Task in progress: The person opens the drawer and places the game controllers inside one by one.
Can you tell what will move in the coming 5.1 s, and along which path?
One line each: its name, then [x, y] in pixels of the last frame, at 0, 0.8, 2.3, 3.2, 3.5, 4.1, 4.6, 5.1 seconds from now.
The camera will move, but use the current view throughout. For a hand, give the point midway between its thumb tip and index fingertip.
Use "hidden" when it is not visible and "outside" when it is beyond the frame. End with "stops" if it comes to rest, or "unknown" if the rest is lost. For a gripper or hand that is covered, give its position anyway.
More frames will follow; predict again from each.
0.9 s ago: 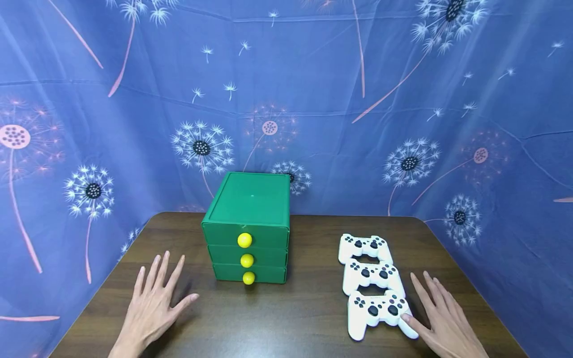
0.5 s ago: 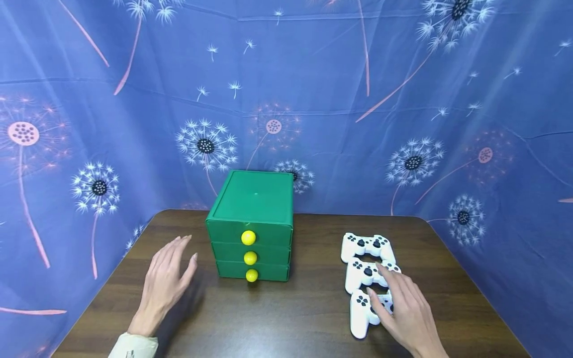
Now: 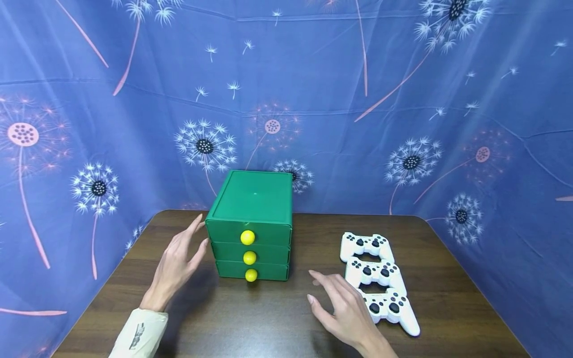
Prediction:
green drawer with yellow knob: [248, 234] [248, 234] [248, 234] [248, 238] [247, 241] [246, 247] [245, 252] [244, 257]
right hand: [316, 287] [285, 276] [244, 241] [244, 246] [242, 250] [241, 257] [240, 262] [239, 268]

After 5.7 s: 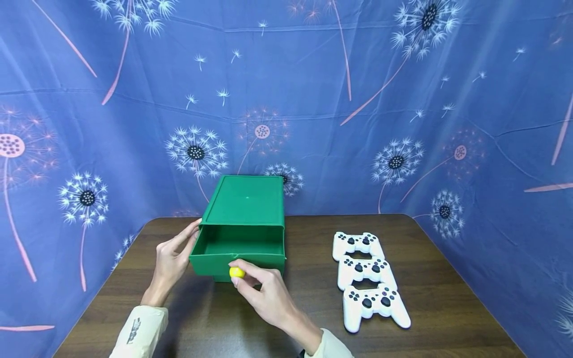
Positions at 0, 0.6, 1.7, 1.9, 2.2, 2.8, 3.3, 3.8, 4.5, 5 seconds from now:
green drawer with yellow knob: [237, 266] [237, 269] [235, 283] [235, 285] [234, 289] [233, 293] stops
right hand: [233, 277] [233, 282] [232, 297] [231, 300] [231, 303] [229, 309] [229, 310] [236, 312] [289, 318] [335, 280]

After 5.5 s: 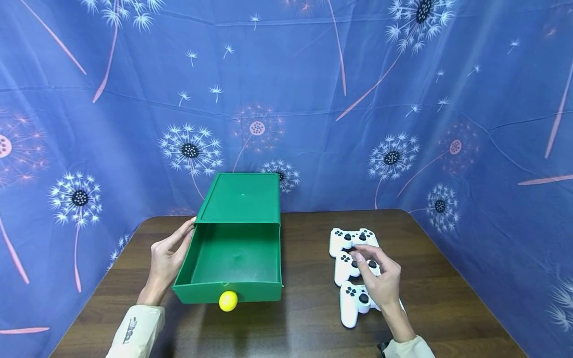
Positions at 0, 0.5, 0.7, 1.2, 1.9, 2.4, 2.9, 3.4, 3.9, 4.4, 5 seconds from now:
right hand: [363, 253] [383, 246] stops

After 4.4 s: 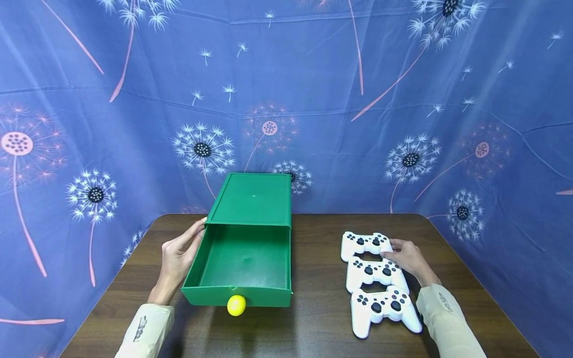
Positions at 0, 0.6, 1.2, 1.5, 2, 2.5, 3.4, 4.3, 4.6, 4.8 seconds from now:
white game controller: [367, 243] [369, 241] [373, 240] [374, 237] [372, 234] [364, 237] [345, 237] [310, 241] [298, 242] [290, 244]
right hand: [395, 250] [398, 250] [403, 249] [405, 247] [403, 242] [395, 246] [377, 246] [343, 247] [333, 249] [326, 250]

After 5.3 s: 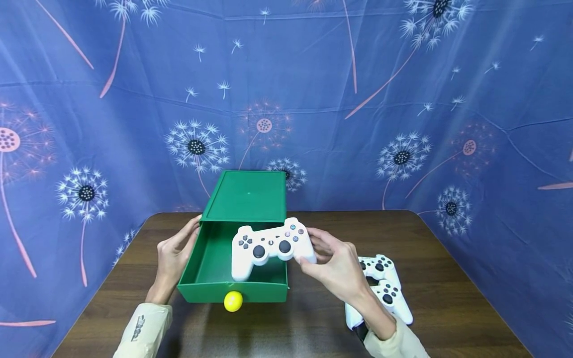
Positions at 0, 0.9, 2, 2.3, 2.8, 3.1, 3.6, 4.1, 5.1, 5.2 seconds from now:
white game controller: [271, 244] [261, 252] [246, 254] [245, 255] [249, 259] stops
right hand: [308, 247] [292, 251] [271, 254] [272, 258] [265, 264] [250, 300] [231, 319] [228, 315] [229, 307] [228, 305]

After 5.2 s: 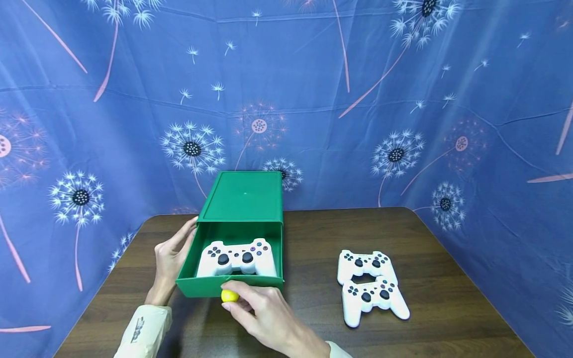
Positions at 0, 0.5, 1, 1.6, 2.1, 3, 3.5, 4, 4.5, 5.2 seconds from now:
green drawer with yellow knob: [230, 286] [231, 282] [232, 277] [232, 271] [234, 267] [236, 255] [237, 252] [238, 247] [239, 244] [240, 238]
right hand: [225, 303] [226, 299] [226, 293] [228, 286] [229, 280] [231, 266] [233, 262] [233, 257] [235, 253] [237, 247]

